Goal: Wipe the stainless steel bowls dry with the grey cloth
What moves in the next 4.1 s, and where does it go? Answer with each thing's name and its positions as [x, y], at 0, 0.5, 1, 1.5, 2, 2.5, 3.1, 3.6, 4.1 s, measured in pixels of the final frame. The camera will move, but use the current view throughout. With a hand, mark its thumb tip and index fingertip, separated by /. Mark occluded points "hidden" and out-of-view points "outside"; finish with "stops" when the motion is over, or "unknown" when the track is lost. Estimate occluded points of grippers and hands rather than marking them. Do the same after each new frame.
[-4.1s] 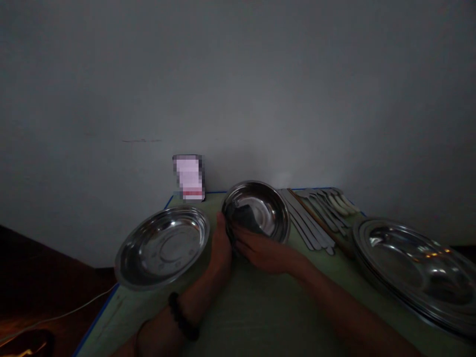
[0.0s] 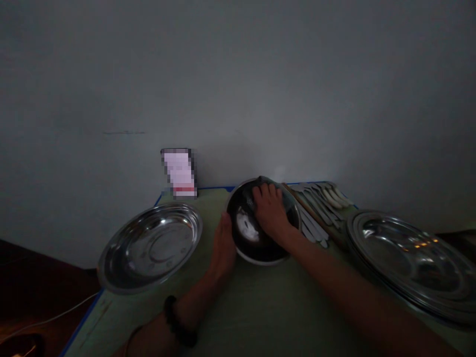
stainless steel bowl: [262, 221] [256, 215] [259, 226] [260, 229] [276, 211] [263, 151] [259, 191] [268, 218] [251, 162]
grey cloth: [262, 196] [251, 251] [273, 186] [263, 196] [289, 173] [308, 148] [300, 167] [283, 163] [284, 174]
left hand: [226, 212]/[237, 208] [215, 208]/[235, 212] [224, 209]/[239, 209] [224, 210]/[236, 208] [234, 208]/[232, 198] [233, 128]/[236, 126] [260, 141]/[253, 112] [270, 162]/[269, 162] [213, 128]/[208, 121]
right hand: [259, 198]/[252, 195] [241, 243]/[232, 243] [270, 188]/[266, 178] [265, 193]/[260, 186] [290, 172]/[282, 169] [306, 145]/[299, 141] [297, 164]/[287, 161] [287, 168]/[280, 154] [288, 154]/[292, 156]

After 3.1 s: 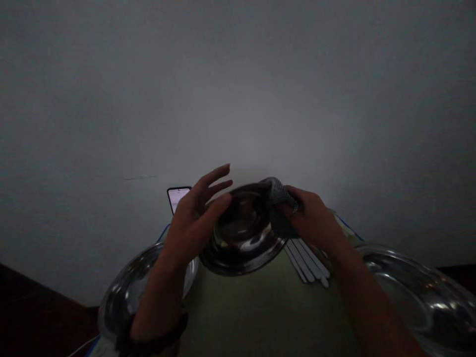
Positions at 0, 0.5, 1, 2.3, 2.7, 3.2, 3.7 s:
stainless steel bowl: [244, 228] [247, 256] [237, 203] [242, 211] [249, 195] [251, 222] [250, 196]
grey cloth: [279, 205] [261, 204] [270, 210] [281, 200] [282, 210] [284, 202] [281, 208]
left hand: [231, 195]/[229, 171] [246, 207]/[248, 205] [202, 182]/[200, 175] [218, 189]/[222, 181] [211, 183]/[223, 179] [232, 199]/[238, 190] [215, 182]/[222, 195]
right hand: [276, 203]/[268, 200] [265, 208]/[257, 197] [271, 192]/[275, 193] [271, 191]/[282, 189] [270, 198]/[271, 195] [276, 195]/[290, 193] [274, 198]/[275, 191]

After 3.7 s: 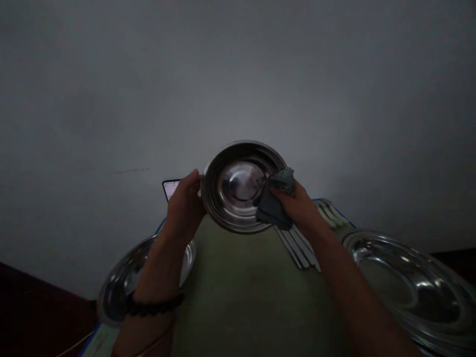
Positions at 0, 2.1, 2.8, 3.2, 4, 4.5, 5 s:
stainless steel bowl: [244, 186] [239, 229] [232, 179] [236, 190] [236, 192] [239, 189] [242, 232]
grey cloth: [275, 198] [270, 208] [273, 199] [274, 195] [283, 188] [266, 201] [275, 191]
left hand: [207, 171]/[215, 185] [224, 193]/[228, 187] [194, 178]/[201, 174] [193, 178]/[202, 181] [204, 174]/[214, 169] [207, 175]/[222, 186] [228, 213]/[238, 210]
right hand: [268, 188]/[270, 182] [266, 204]/[268, 198] unknown

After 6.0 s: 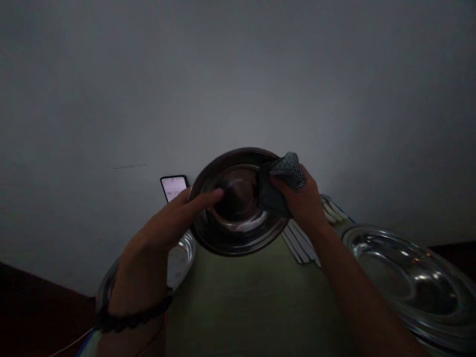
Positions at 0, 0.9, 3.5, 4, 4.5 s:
stainless steel bowl: [240, 201] [233, 173] [249, 193] [232, 185] [247, 199]
grey cloth: [280, 182] [275, 186] [249, 180] [268, 174] [248, 182]
left hand: [217, 184]/[224, 189] [193, 169]/[224, 176] [229, 169]/[245, 188] [187, 162]/[209, 175] [239, 171]/[245, 200]
right hand: [270, 177]/[277, 172] [270, 191]/[275, 186] [244, 198]/[246, 164] [266, 189]/[267, 165] [248, 202]/[245, 172]

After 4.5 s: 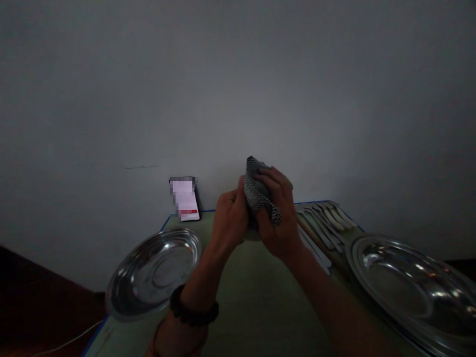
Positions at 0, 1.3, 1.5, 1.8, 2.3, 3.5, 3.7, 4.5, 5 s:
stainless steel bowl: [257, 203] [249, 206] [245, 227] [239, 184] [242, 189] [246, 208] [241, 192] [257, 214] [256, 202]
grey cloth: [259, 186] [277, 182] [255, 193] [231, 200] [284, 175] [272, 179] [282, 176] [251, 185] [284, 173]
left hand: [250, 175]/[254, 204] [221, 173]/[229, 193] [241, 179]/[242, 205] [202, 173]/[217, 177] [207, 175]/[220, 178] [227, 171]/[231, 197] [200, 172]/[214, 178] [250, 176]/[254, 203] [235, 171]/[231, 207]
right hand: [258, 206]/[256, 176] [272, 190]/[266, 193] [256, 202]/[255, 185] [226, 226]/[214, 200] [277, 190]/[274, 172] [273, 191]/[267, 171] [280, 185]/[274, 177] [259, 198]/[256, 176] [294, 178]/[279, 173]

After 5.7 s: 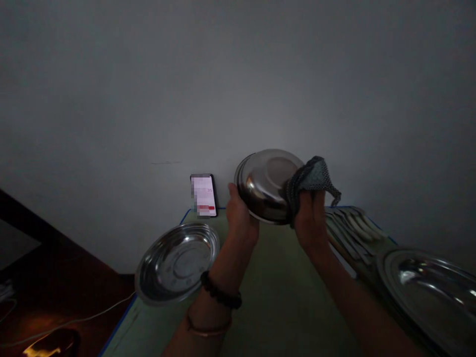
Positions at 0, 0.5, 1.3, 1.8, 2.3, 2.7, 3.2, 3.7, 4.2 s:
stainless steel bowl: [270, 186] [265, 182] [299, 210] [269, 200] [284, 198] [300, 217] [313, 231] [348, 255] [442, 350]
grey cloth: [311, 181] [298, 182] [333, 169] [298, 244] stops
stack of nested steel bowls: [433, 299] [433, 299] [433, 299] [433, 299] [433, 299] [433, 299] [473, 325] outside [454, 319]
left hand: [231, 182]/[246, 179] [231, 181]/[247, 171] [288, 183]/[285, 211] [276, 208]/[262, 224] [263, 188]/[253, 177] [284, 202]/[281, 202] [298, 207]/[291, 207] [329, 209]/[335, 214] [358, 234]/[378, 254]
right hand: [300, 196]/[295, 179] [276, 204]/[288, 172] [325, 174]/[312, 180] [299, 194]/[282, 200] [316, 209]/[312, 187] [402, 254]/[418, 235] [462, 272]/[463, 270] [472, 239]/[444, 233] [431, 254]/[418, 253]

